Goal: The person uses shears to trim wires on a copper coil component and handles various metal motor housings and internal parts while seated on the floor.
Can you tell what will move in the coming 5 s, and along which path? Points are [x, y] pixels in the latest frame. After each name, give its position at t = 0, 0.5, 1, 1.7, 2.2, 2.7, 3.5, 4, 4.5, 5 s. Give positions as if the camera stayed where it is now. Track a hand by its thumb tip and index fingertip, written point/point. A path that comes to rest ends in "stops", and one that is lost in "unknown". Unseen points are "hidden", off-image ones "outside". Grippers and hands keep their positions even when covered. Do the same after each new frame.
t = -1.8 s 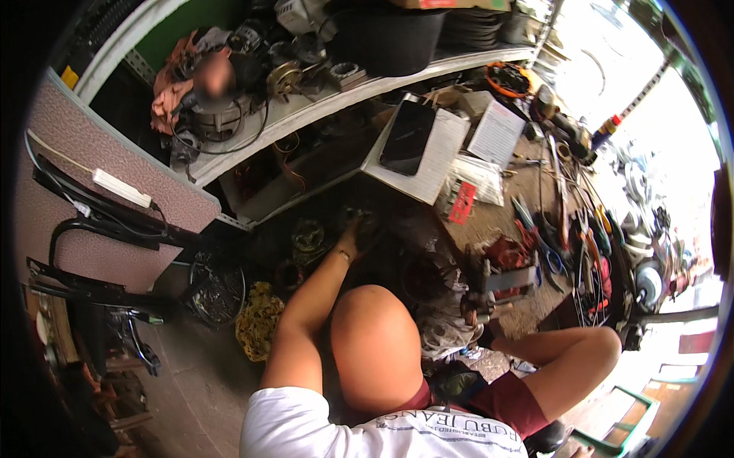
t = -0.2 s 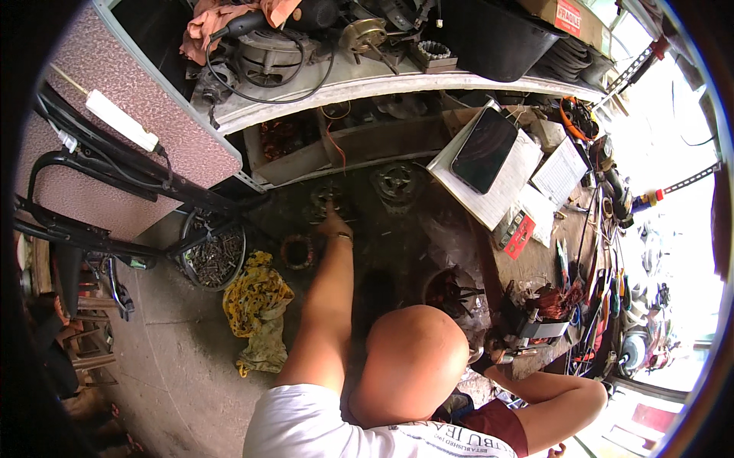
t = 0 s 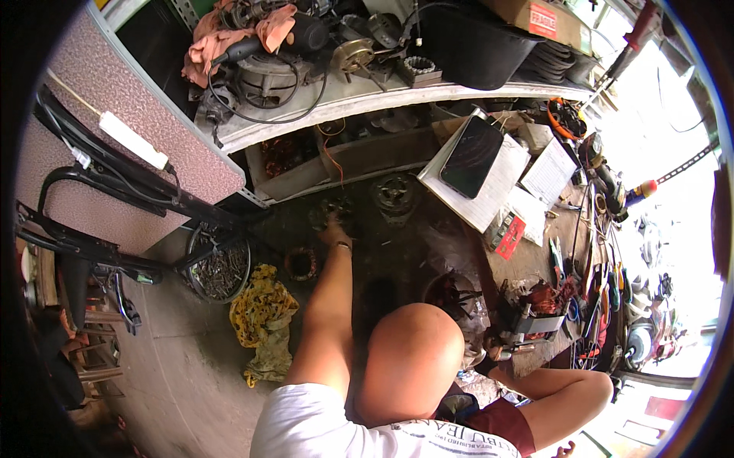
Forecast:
brass-colored motor with shaft and mounting plate: [331, 213] [373, 175] hidden outside outside outside hidden hidden hidden hidden
small metal rotor with shaft: hidden hidden hidden hidden hidden hidden hidden hidden [345, 168] [354, 153]
left hand: [328, 212]/[319, 212] [320, 171]/[363, 144] unknown
right hand: [565, 436]/[574, 430] [588, 424]/[600, 419] unknown

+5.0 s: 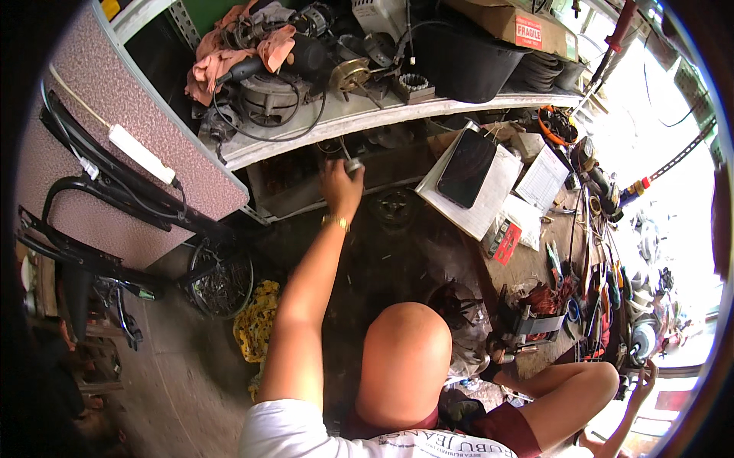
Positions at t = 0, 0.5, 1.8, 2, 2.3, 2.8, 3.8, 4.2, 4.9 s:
small metal rotor with shaft: [353, 167] [362, 229] hidden hidden hidden hidden hidden hidden hidden
small ring stator with copper windings: [304, 276] [304, 276] [327, 243] [368, 212] hidden hidden hidden hidden hidden
blue-handled shears: [572, 301] [572, 301] [572, 301] [572, 301] [572, 301] [572, 301] [555, 279] [557, 290] [576, 369]
left hand: [364, 170]/[349, 163] [367, 227]/[361, 228] [329, 237]/[340, 232] [376, 216]/[382, 219] [386, 195]/[387, 193] [558, 236]/[552, 206] [534, 279]/[529, 279] [538, 281]/[529, 280] [531, 283]/[528, 283]
right hand: [639, 362]/[647, 353] [634, 369]/[640, 360] [628, 381]/[633, 373] [635, 376]/[638, 371] [659, 324]/[655, 324] [613, 306]/[618, 294] [555, 300]/[563, 291] [557, 305]/[564, 292] [590, 373]/[559, 384]

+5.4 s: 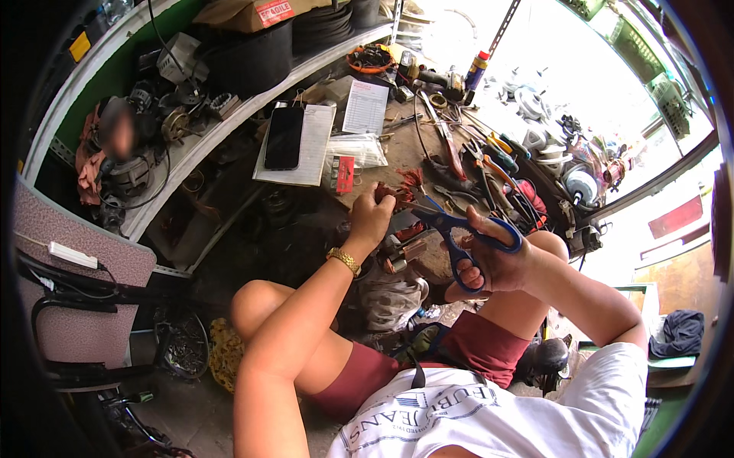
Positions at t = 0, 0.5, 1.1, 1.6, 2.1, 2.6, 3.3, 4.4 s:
blue-handled shears: [448, 222] [436, 242] [441, 232] [445, 240] [438, 245] [437, 246] [442, 239] [451, 232]
left hand: [390, 196]/[387, 196] [388, 195]/[384, 193] [398, 202]/[390, 190] [459, 258]/[453, 267] [468, 268]/[461, 272] [465, 272]/[457, 277] [467, 255]/[466, 272] [389, 192]/[384, 191]
right hand: [474, 205]/[449, 247] [442, 263]/[439, 254] [437, 243]/[443, 255] [434, 250]/[437, 261] [426, 256]/[428, 262] [424, 259]/[425, 263] [428, 250]/[427, 253] [450, 253]/[448, 248]

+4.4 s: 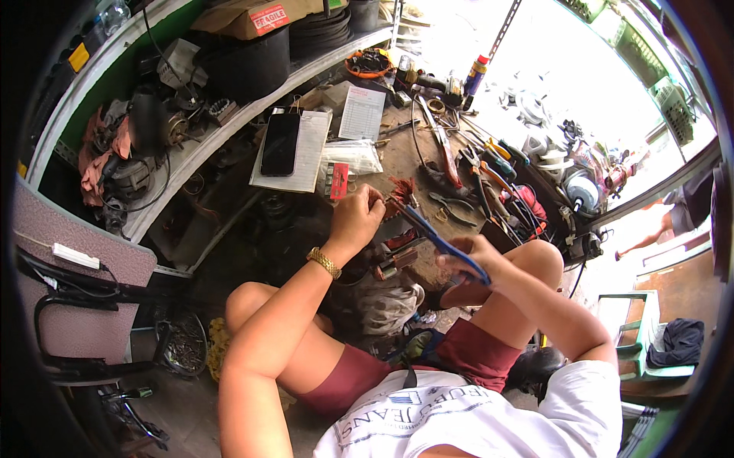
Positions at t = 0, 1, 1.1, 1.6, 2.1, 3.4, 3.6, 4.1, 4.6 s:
blue-handled shears: [439, 242] [442, 237] [441, 233] [442, 236] [435, 250] [433, 250] [458, 231] [448, 243] [439, 224]
left hand: [381, 200]/[376, 199] [382, 199]/[377, 198] [383, 199]/[377, 198] [385, 199]/[379, 198] [382, 198]/[376, 197] [474, 280]/[465, 294] [420, 254]/[400, 241] [388, 210]/[375, 188] [379, 204]/[370, 181]
right hand: [440, 262]/[439, 256] [466, 224]/[439, 267] [465, 216]/[438, 263] [454, 229]/[440, 265] [438, 262]/[431, 271] [425, 266]/[434, 272] [458, 243]/[447, 255] [464, 238]/[445, 269] [448, 213]/[451, 251]

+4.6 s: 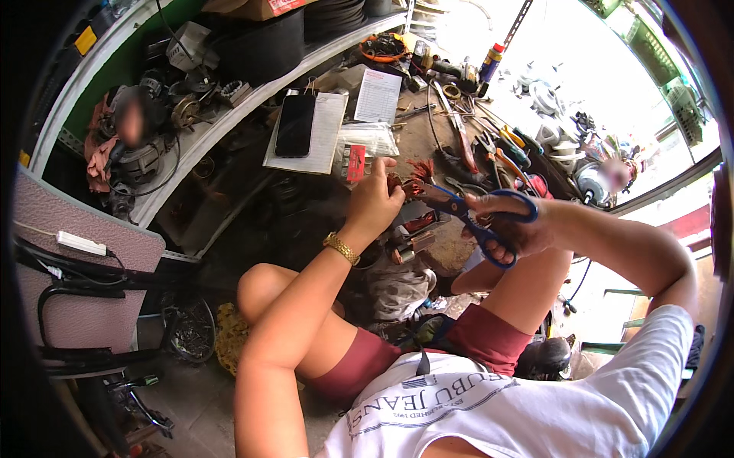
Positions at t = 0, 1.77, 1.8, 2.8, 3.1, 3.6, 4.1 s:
blue-handled shears: [461, 207] [467, 231] [470, 232] [452, 218] [453, 240] stops
left hand: [398, 186]/[390, 164] [411, 192]/[397, 172] [410, 191]/[398, 171] [402, 185]/[394, 166] [402, 183]/[394, 166] [411, 195]/[395, 170] [489, 271]/[483, 293]
right hand: [471, 196]/[472, 236] [481, 232]/[465, 257] [483, 231]/[467, 257] [451, 228]/[460, 248] [449, 258]/[450, 257] stops

